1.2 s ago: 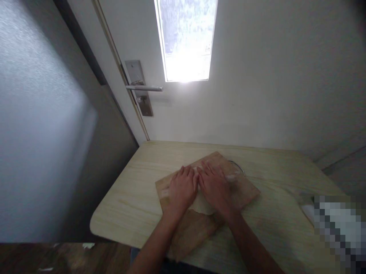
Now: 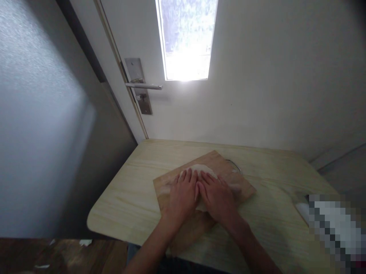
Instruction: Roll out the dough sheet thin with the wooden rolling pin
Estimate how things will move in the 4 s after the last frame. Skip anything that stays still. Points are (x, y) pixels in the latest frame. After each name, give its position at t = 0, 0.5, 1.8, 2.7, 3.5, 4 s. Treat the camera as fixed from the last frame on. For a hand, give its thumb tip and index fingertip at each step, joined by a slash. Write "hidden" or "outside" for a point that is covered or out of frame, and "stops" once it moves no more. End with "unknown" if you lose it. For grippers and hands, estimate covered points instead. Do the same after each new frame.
wooden rolling pin: (203, 187) (201, 175) (202, 204) (203, 204) (207, 211) (204, 183)
left hand: (196, 185)/(197, 173) (196, 167)/(194, 163) (200, 210)/(199, 193) (196, 207)/(195, 193) (199, 217)/(195, 202) (199, 180)/(196, 173)
right hand: (201, 185)/(196, 177) (200, 168)/(197, 165) (205, 213)/(198, 194) (204, 212)/(197, 198) (204, 221)/(199, 206) (203, 181)/(201, 174)

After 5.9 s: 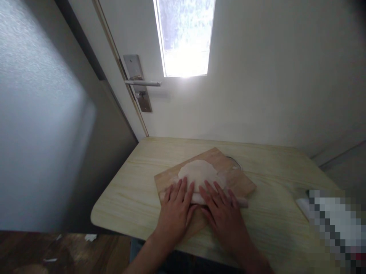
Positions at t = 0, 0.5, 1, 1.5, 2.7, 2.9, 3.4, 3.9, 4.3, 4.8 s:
wooden rolling pin: (204, 199) (201, 176) (201, 186) (201, 192) (201, 179) (201, 168) (201, 188) (201, 188) (198, 184) (200, 187)
left hand: (196, 205)/(195, 186) (192, 161)/(189, 164) (196, 184)/(193, 171) (194, 193)/(192, 180) (195, 169)/(192, 166) (195, 164)/(191, 164) (193, 186)/(190, 175) (191, 185)/(189, 175) (192, 181)/(188, 170) (189, 188)/(187, 176)
right hand: (202, 208)/(198, 189) (201, 163)/(202, 161) (203, 184)/(201, 173) (206, 195)/(202, 183) (204, 169)/(203, 164) (204, 164)/(203, 162) (204, 190)/(200, 177) (206, 186)/(202, 178) (200, 183)/(199, 172) (203, 186)/(201, 176)

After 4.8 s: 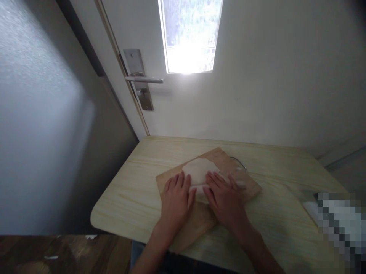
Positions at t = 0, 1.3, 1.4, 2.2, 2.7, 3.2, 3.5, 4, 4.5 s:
wooden rolling pin: (203, 190) (200, 180) (199, 174) (198, 174) (202, 199) (196, 173) (203, 200) (197, 176) (203, 202)
left hand: (192, 190)/(190, 177) (190, 171)/(186, 165) (190, 163)/(186, 160) (188, 164)/(184, 158) (195, 210)/(192, 189) (187, 165)/(182, 158) (193, 207)/(189, 187) (189, 161)/(184, 155) (191, 208)/(188, 188)
right hand: (207, 188)/(205, 177) (197, 175)/(197, 164) (196, 165)/(198, 157) (195, 167)/(195, 158) (205, 213)/(204, 192) (193, 162)/(195, 156) (203, 217)/(206, 195) (197, 164)/(201, 155) (206, 219)/(205, 197)

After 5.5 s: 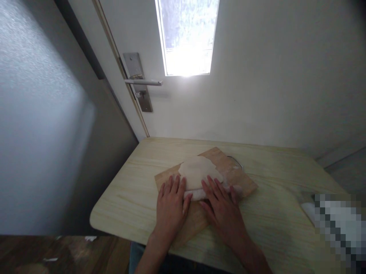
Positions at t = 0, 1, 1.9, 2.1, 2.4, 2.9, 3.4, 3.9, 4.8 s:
wooden rolling pin: (200, 194) (200, 195) (207, 190) (207, 189) (206, 187) (208, 197) (207, 201) (203, 185) (207, 209)
pale dough sheet: (199, 177) (199, 177) (207, 179) stops
left hand: (188, 194)/(185, 179) (187, 199)/(187, 185) (188, 195)/(190, 186) (195, 193)/(191, 180) (189, 177)/(185, 167) (191, 192)/(187, 178) (191, 202)/(187, 184) (186, 173)/(182, 163) (190, 214)/(190, 193)
right hand: (202, 202)/(202, 183) (214, 197)/(208, 189) (225, 196)/(225, 192) (224, 188)/(225, 183) (225, 179)/(223, 171) (226, 199)/(226, 181) (225, 204)/(226, 182) (217, 170)/(216, 161) (232, 223)/(226, 201)

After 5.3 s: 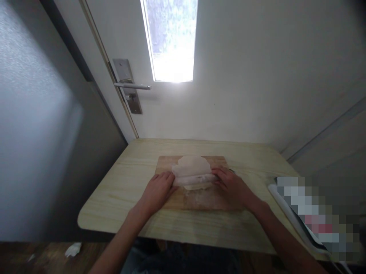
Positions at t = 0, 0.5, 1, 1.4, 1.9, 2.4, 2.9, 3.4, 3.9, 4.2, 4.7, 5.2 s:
wooden rolling pin: (194, 180) (191, 181) (192, 176) (191, 179) (192, 180) (193, 170) (193, 171) (193, 172) (193, 173) (193, 175) stops
left hand: (176, 188)/(173, 184) (181, 186)/(174, 181) (178, 169)/(170, 180) (174, 172)/(168, 183) (175, 175)/(172, 183) (180, 164)/(172, 173) (184, 165)/(172, 174) (183, 166)/(172, 175) (181, 167)/(171, 176) (180, 169)/(171, 178) (180, 171)/(172, 179) (182, 171)/(173, 181)
right hand: (217, 180)/(210, 176) (208, 175)/(209, 177) (207, 166)/(210, 174) (207, 168)/(210, 177) (207, 171)/(208, 176) (207, 162)/(210, 168) (204, 163)/(210, 169) (205, 165)/(211, 171) (204, 166)/(210, 173) (204, 167)/(210, 174) (204, 168)/(210, 176) (204, 169)/(210, 177)

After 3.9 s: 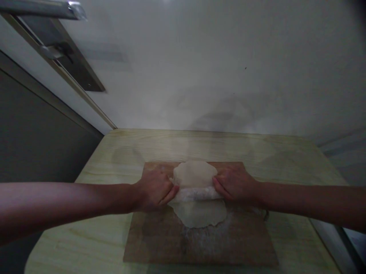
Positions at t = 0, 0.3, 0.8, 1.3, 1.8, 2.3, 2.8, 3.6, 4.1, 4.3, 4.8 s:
left hand: (178, 187)/(162, 200) (176, 188)/(163, 201) (177, 190)/(164, 202) (179, 192)/(167, 204) (176, 192)/(166, 204) (177, 196)/(166, 201) (178, 203)/(168, 201) (179, 193)/(166, 197) (176, 188)/(163, 196) (175, 194)/(159, 199) (177, 207)/(160, 198)
right hand: (213, 180)/(222, 189) (213, 182)/(222, 190) (213, 183)/(221, 192) (213, 184)/(221, 194) (213, 184)/(221, 191) (215, 184)/(220, 189) (215, 187)/(220, 189) (214, 181)/(221, 184) (215, 180)/(221, 184) (213, 183)/(221, 185) (216, 193)/(224, 189)

